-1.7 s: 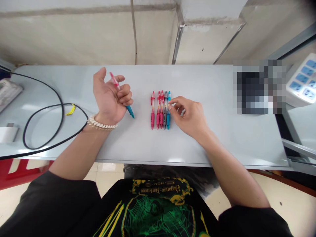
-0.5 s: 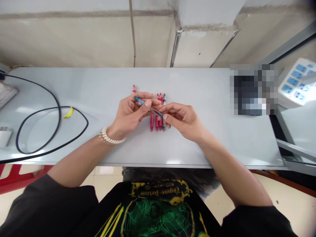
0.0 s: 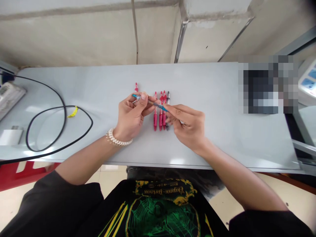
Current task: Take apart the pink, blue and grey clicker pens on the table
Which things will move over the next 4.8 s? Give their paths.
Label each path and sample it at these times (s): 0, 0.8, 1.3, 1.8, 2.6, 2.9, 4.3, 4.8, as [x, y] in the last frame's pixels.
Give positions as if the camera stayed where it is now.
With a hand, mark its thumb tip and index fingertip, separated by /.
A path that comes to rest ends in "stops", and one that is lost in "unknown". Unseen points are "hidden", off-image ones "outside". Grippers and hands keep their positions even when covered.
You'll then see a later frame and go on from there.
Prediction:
blue clicker pen: [154, 103] [158, 104] [160, 95] [158, 102] [158, 103] [157, 103] [110, 94] [120, 93]
left hand: [150, 90]/[147, 98] [148, 89]/[146, 96] [131, 80]/[136, 88] [144, 88]/[143, 93] [159, 105]/[147, 97] [158, 105]/[147, 98] [92, 62]/[111, 79] [123, 73]/[120, 77]
right hand: [169, 112]/[160, 107] [169, 111]/[166, 107] [182, 102]/[172, 102] [173, 109]/[165, 107] [168, 111]/[171, 102] [170, 110]/[172, 103] [171, 105]/[173, 112] [170, 114]/[169, 116]

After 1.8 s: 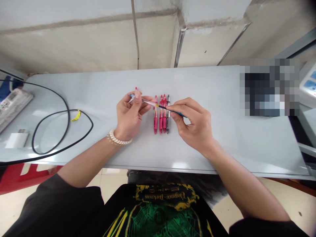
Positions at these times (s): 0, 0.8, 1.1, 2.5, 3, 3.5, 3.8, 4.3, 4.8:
pink clicker pen with blue grip: [136, 89] [136, 89] [136, 89] [136, 89] [136, 89] [141, 103] [138, 106] [135, 92] [135, 92]
blue clicker pen: [157, 105] [156, 107] [156, 106] [110, 98] [121, 97] [137, 101] [136, 103] [130, 103] [125, 94]
grey clicker pen: [168, 115] [168, 115] [168, 115] [168, 115] [168, 115] [174, 113] [175, 112] [166, 106] [152, 106]
left hand: [143, 92]/[142, 97] [158, 108]/[146, 100] [157, 108]/[146, 102] [94, 69]/[111, 84] [123, 78]/[120, 82] [144, 107]/[136, 92] [141, 109]/[141, 95] [144, 99]/[136, 91] [149, 99]/[147, 97]
right hand: [172, 112]/[164, 111] [167, 114]/[170, 105] [169, 113]/[171, 106] [169, 109]/[172, 115] [169, 117]/[168, 119] [174, 120]/[173, 119] [176, 119]/[173, 117] [170, 115]/[170, 108] [165, 113]/[164, 124]

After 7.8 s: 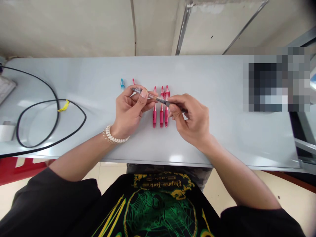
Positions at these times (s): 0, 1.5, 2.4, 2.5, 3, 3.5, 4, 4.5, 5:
grey clicker pen: [159, 100] [152, 97] [153, 97] [152, 97] [151, 100] [124, 102] [114, 97] [108, 90] hidden
left hand: [151, 90]/[146, 93] [145, 86]/[143, 90] [144, 86]/[143, 90] [146, 87]/[143, 92] [146, 85]/[145, 87] [109, 67]/[127, 82] [95, 57]/[113, 74] [96, 53]/[105, 66] unknown
right hand: [171, 107]/[166, 102] [171, 107]/[165, 103] [169, 109]/[161, 103] [167, 110]/[160, 101] [161, 117]/[159, 110] [164, 114]/[164, 118] [166, 113]/[165, 117] [168, 110]/[166, 113] [167, 111]/[168, 115]

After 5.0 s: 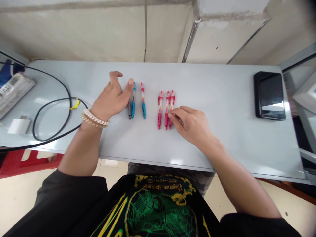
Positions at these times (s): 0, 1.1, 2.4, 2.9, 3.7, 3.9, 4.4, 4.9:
pink clicker pen with blue grip: [143, 101] [137, 99] [139, 84] stops
blue clicker pen: [133, 101] [134, 97] [135, 84] stops
grey clicker pen: hidden [130, 95] [131, 85] stops
pink clicker pen: [172, 109] [177, 109] [164, 101] [166, 101] [165, 102] [166, 103] [168, 96] [168, 102]
right hand: [171, 114]/[172, 118] [175, 116]/[173, 120] [176, 109]/[169, 115] [175, 108]/[173, 108] [170, 115]/[170, 104] [172, 112]/[167, 101] [185, 108]/[169, 101] [179, 111]/[171, 102]

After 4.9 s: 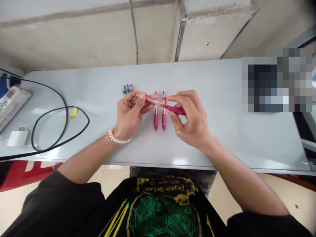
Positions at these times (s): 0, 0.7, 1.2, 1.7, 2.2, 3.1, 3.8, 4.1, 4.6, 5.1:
pink clicker pen: [159, 103] [154, 100] [155, 102] [154, 102] [129, 104] [116, 107] [122, 105] [124, 104] [124, 105] [123, 91]
pink clicker pen: [163, 111] [163, 111] [163, 111] [163, 111] [163, 111] [163, 111] [165, 110] [168, 109] [168, 109] [154, 98]
left hand: [147, 91]/[146, 97] [142, 87]/[143, 94] [142, 87]/[143, 94] [142, 88]/[143, 95] [116, 73]/[128, 86] [127, 91]/[114, 83] [120, 98]/[118, 87] [125, 100]/[121, 90] [130, 94]/[118, 85] [130, 86]/[127, 76]
right hand: [174, 111]/[164, 103] [170, 109]/[174, 98] [167, 111]/[171, 102] [166, 111]/[165, 109] [165, 112]/[165, 110] [166, 123]/[162, 124] [164, 123]/[163, 123] [168, 122]/[166, 124] [167, 122]/[167, 123] [166, 113]/[165, 109]

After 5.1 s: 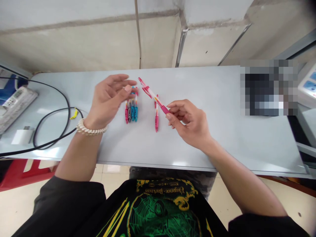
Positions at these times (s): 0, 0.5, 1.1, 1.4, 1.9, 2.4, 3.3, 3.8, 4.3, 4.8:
pink clicker pen: [157, 100] [153, 106] [154, 107] [155, 107] [156, 109] [157, 107] [164, 102] [165, 104] [159, 107] [156, 107]
left hand: [134, 89]/[131, 79] [150, 99]/[147, 102] [148, 97]/[144, 103] [148, 97]/[146, 103] [150, 97]/[148, 103] [148, 96]/[147, 102] [131, 83]/[138, 93] [133, 85]/[142, 93] [137, 86]/[141, 94] [145, 93]/[141, 99]
right hand: [167, 115]/[167, 111] [165, 113]/[166, 127] [166, 115]/[161, 110] [166, 117]/[164, 116] [166, 117]/[163, 114] [172, 114]/[157, 109] [176, 109]/[163, 104] [177, 108]/[163, 105] [174, 112]/[159, 109] [173, 113]/[164, 111]

